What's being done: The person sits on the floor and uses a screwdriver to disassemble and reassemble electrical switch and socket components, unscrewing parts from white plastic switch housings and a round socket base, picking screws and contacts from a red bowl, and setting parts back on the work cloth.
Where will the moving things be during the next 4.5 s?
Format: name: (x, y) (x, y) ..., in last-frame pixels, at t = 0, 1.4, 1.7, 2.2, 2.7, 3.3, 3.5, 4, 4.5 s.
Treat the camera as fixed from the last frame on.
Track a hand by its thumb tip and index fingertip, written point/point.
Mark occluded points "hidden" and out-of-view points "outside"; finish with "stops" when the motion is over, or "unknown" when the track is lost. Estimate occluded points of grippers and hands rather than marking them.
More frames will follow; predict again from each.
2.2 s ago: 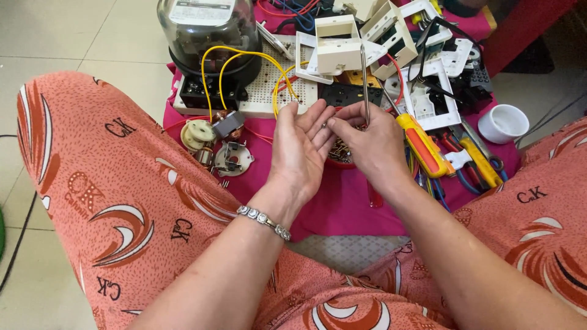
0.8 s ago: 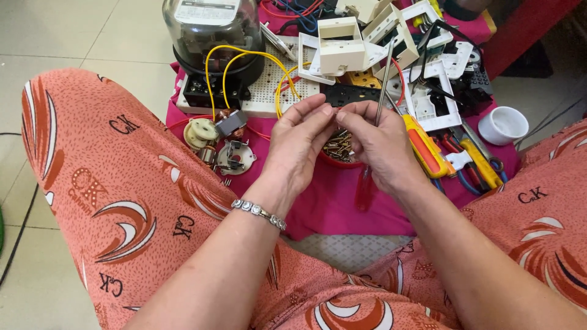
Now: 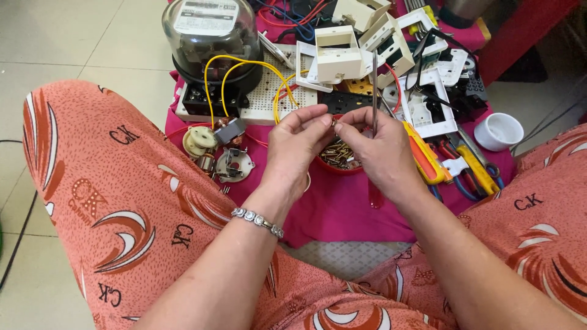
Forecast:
red-handled screwdriver: (374, 128) (374, 133) (375, 133) (368, 134) (363, 135) stops
left hand: (328, 118)/(322, 107) (332, 124)/(329, 108) (331, 123)/(329, 108) (331, 123)/(329, 108) (334, 122)/(332, 108) (327, 115)/(328, 105) (331, 118)/(328, 105) (331, 117)/(330, 103) (331, 121)/(334, 105)
right hand: (342, 133)/(342, 127) (343, 125)/(343, 127) (344, 125)/(343, 125) (340, 127)/(338, 128) (343, 127)/(338, 133) (342, 127)/(338, 129) (344, 124)/(338, 131) (343, 128)/(336, 134) (342, 130)/(336, 139)

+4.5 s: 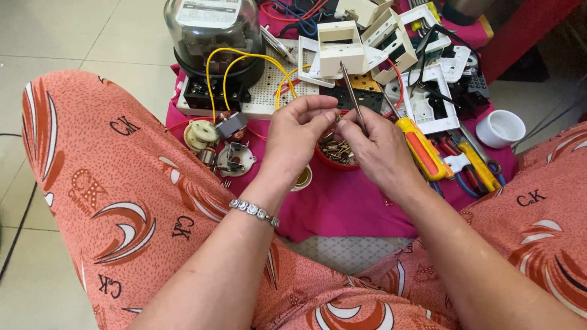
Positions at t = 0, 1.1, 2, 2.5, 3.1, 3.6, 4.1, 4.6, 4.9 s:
red-handled screwdriver: (364, 131) (365, 145) (368, 147) (374, 155) (381, 152) (377, 140) (375, 142) (374, 143) (373, 148)
small metal screw terminal: (338, 118) (343, 120) (345, 126) (343, 133) (341, 140) (342, 132) stops
left hand: (333, 116)/(336, 100) (335, 119)/(339, 104) (341, 131)/(345, 124) (340, 138)/(342, 137) (335, 145)/(343, 136) (336, 137)/(339, 130) stops
right hand: (344, 125)/(338, 134) (349, 122)/(338, 135) (350, 126)/(344, 145) (345, 127)/(345, 138) (346, 138)/(345, 138) (346, 137)/(344, 136) (344, 137)/(339, 137) stops

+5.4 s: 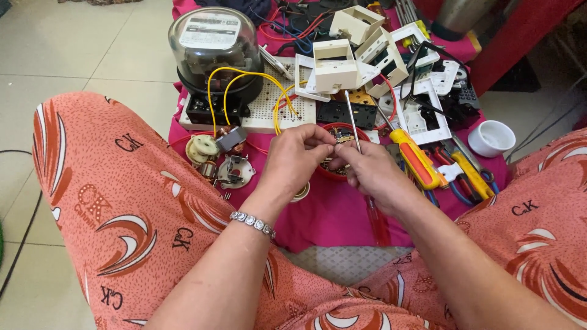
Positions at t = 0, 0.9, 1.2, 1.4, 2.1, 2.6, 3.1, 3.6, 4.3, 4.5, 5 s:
red-handled screwdriver: (362, 165) (361, 166) (366, 164) (363, 166) (362, 166) (365, 166) (362, 166) (362, 165) (385, 164) (399, 162) (397, 148)
left hand: (327, 152)/(332, 143) (331, 148)/(333, 138) (330, 151)/(333, 142) (329, 149)/(333, 141) (331, 150)/(334, 141) (329, 148)/(334, 140) (329, 149)/(334, 141) (330, 150)/(335, 136) (307, 134)/(306, 134) (299, 133)/(299, 132) (332, 122)/(334, 118)
right hand: (338, 147)/(332, 156) (340, 140)/(332, 152) (342, 142)/(337, 146) (341, 145)/(333, 150) (342, 141)/(333, 151) (341, 140)/(336, 146) (342, 140)/(333, 152) (342, 140)/(334, 152) (363, 129)/(357, 141) (380, 123)/(376, 135) (387, 124)/(382, 118)

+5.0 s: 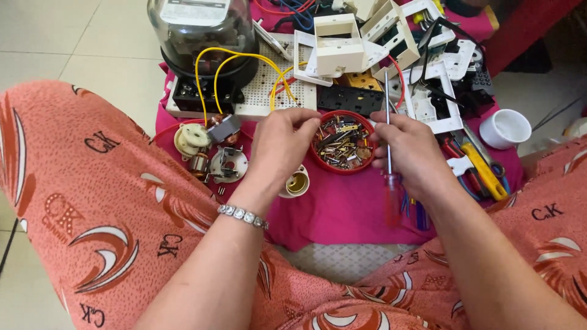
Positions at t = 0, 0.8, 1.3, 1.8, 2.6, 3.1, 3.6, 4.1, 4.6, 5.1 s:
red-handled screwdriver: (389, 151) (410, 108) (403, 93) (406, 77) (409, 75) (416, 74) (421, 72) stops
left hand: (319, 125)/(322, 120) (406, 133)/(396, 122) (411, 104)/(401, 106) (413, 86)/(404, 90) (414, 83)/(405, 88) (421, 82)/(412, 87) (426, 80)/(416, 85) stops
right hand: (379, 126)/(374, 118) (401, 83)/(395, 81) (407, 78)/(403, 80) (418, 103)/(415, 99) (429, 90)/(427, 92) (433, 86)/(431, 88) (436, 84)/(434, 84) (439, 83)/(436, 83) stops

